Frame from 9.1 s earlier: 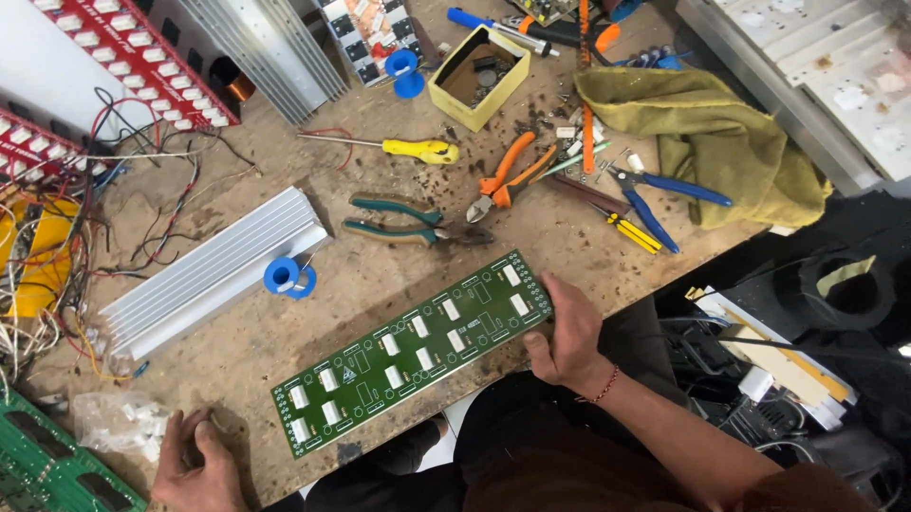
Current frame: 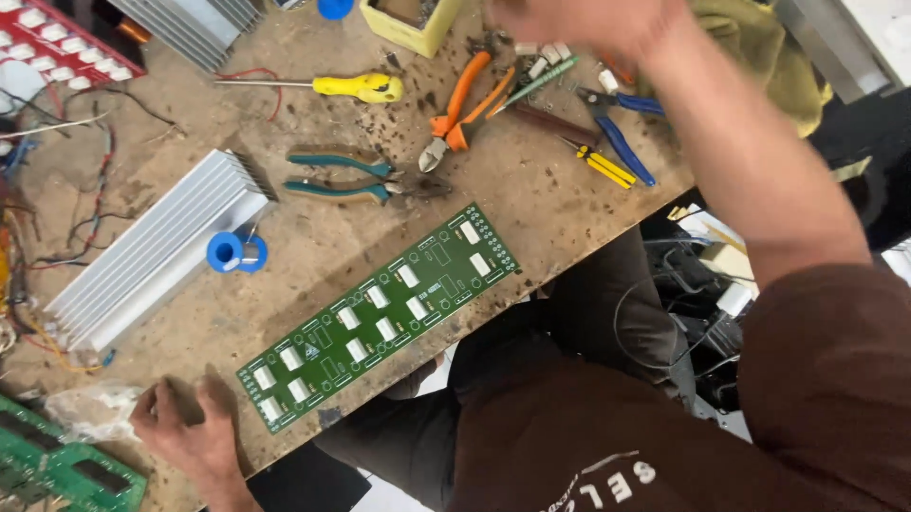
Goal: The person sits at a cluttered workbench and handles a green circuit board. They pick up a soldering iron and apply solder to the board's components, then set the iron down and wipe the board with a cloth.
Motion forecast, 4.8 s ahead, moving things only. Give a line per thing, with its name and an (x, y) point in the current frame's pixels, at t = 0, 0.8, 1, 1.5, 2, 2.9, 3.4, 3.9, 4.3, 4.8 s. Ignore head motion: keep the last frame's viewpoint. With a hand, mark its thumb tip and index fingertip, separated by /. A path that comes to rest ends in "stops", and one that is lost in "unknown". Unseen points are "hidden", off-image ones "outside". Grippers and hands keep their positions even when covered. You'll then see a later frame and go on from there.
small metal screw: hidden hidden hidden hidden hidden hidden (572, 98) (591, 167) (547, 315) (499, 467)
left hand: (205, 378)/(168, 380) (211, 378)/(170, 380) (211, 379)/(171, 381) (210, 375)/(171, 382) (203, 380)/(170, 385) (200, 369)/(163, 373) (196, 380)/(167, 385) (189, 388)/(162, 388) (238, 468)/(206, 470) (491, 464)/(492, 453)

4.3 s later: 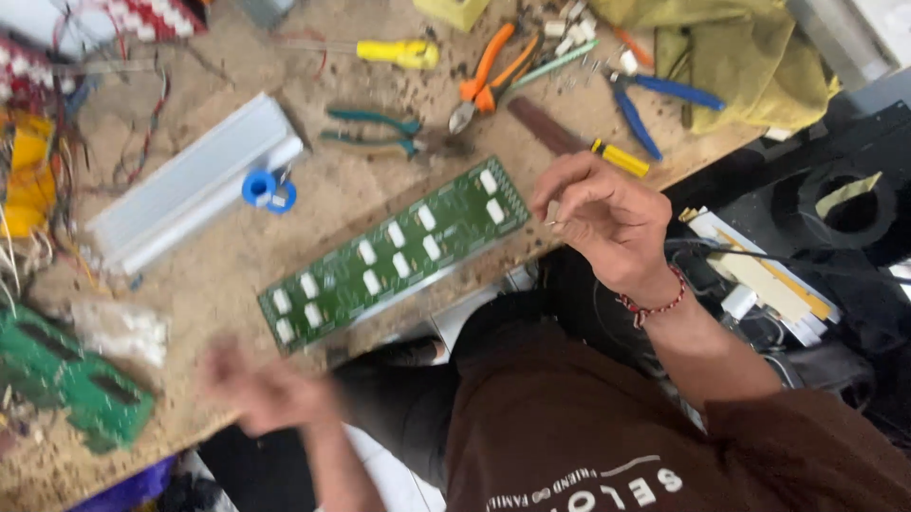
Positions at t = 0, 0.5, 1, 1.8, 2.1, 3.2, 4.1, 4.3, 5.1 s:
teal and tan handled pliers: (399, 137) (399, 137) (399, 137) (399, 137) (399, 137) (399, 137) (399, 137) (374, 131) (468, 392)
small metal screw: (552, 219) (496, 344) (480, 332) (481, 334) (480, 338) (474, 329) (376, 372) (365, 384) hidden
left hand: (251, 367)/(222, 363) (489, 342)/(492, 332) (462, 330)/(474, 326) (464, 337)/(474, 331) (460, 335)/(475, 335) (463, 328)/(470, 327) (374, 378)/(381, 380) (361, 392)/(370, 394) (412, 337)/(413, 341)
right hand: (556, 220)/(553, 223) (499, 330)/(503, 345) (490, 313)/(476, 315) (494, 325)/(487, 323) (493, 324)/(484, 327) (481, 316)/(467, 318) (402, 124)/(425, 124) (363, 185)/(343, 109) (510, 472)/(514, 452)

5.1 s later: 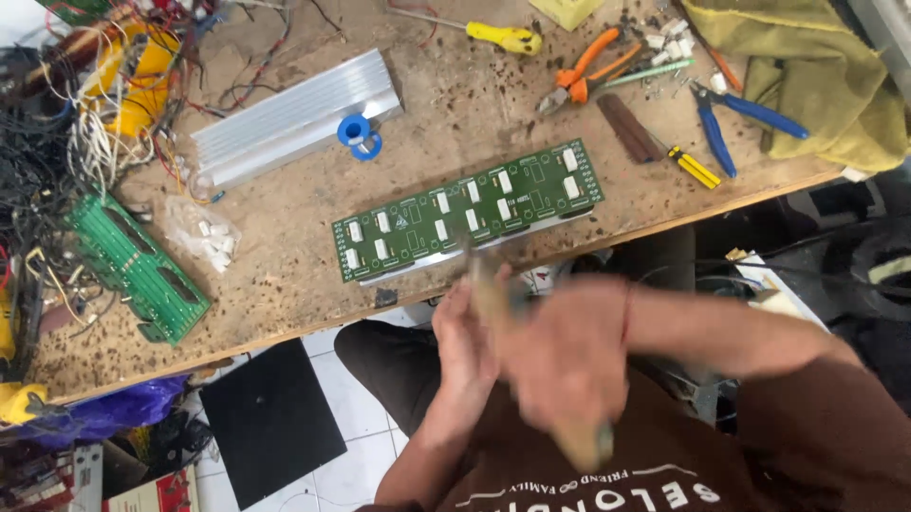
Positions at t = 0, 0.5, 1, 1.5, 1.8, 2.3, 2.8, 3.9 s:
teal and tan handled pliers: (520, 334) (470, 383) (544, 319) (552, 304) (550, 308) (544, 315) (546, 315) (540, 310)
small metal screw: hidden hidden (472, 266) (485, 285) (487, 289) (486, 292) (489, 287) (507, 257)
left hand: (468, 283)/(469, 286) (399, 295)/(407, 310) (464, 263)/(468, 269) (479, 279)/(483, 289) (476, 282)/(478, 294) (479, 285)/(480, 294) (481, 281)/(481, 289) (475, 294)/(488, 262)
right hand: (553, 404)/(561, 386) (535, 381)/(497, 340) (534, 351)/(552, 358) (544, 315)/(568, 308) (543, 328)/(565, 319) (539, 338)/(560, 333) (541, 341)/(555, 342) (522, 333)/(546, 351)

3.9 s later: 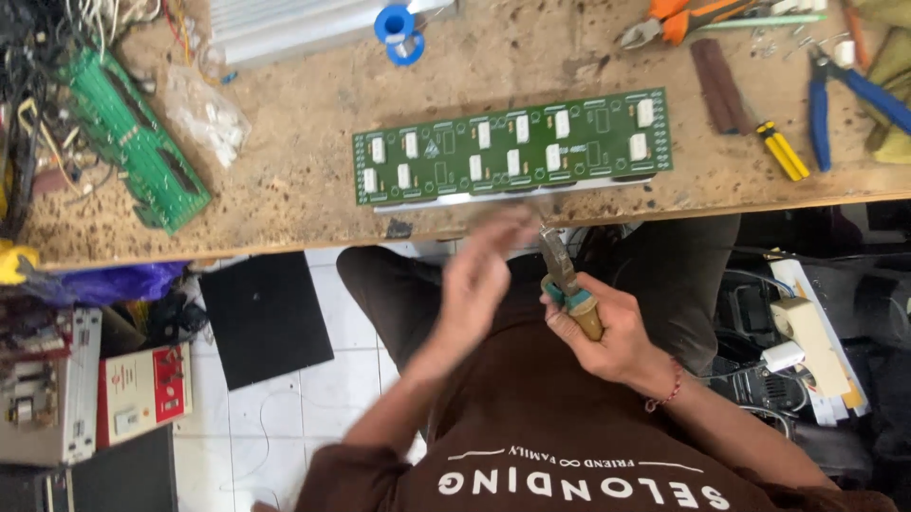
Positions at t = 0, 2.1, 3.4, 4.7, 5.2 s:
teal and tan handled pliers: (568, 290) (565, 297) (501, 310) (502, 313) (508, 294)
orange-handled soldering iron: hidden (825, 237) (681, 247) hidden hidden
left hand: (501, 259)/(521, 224) (546, 358)/(580, 311) (505, 374)/(526, 322) (511, 366)/(527, 313) (521, 347)/(510, 273)
right hand: (541, 309)/(562, 332) (868, 242)/(853, 215) (686, 256)/(697, 232) unknown

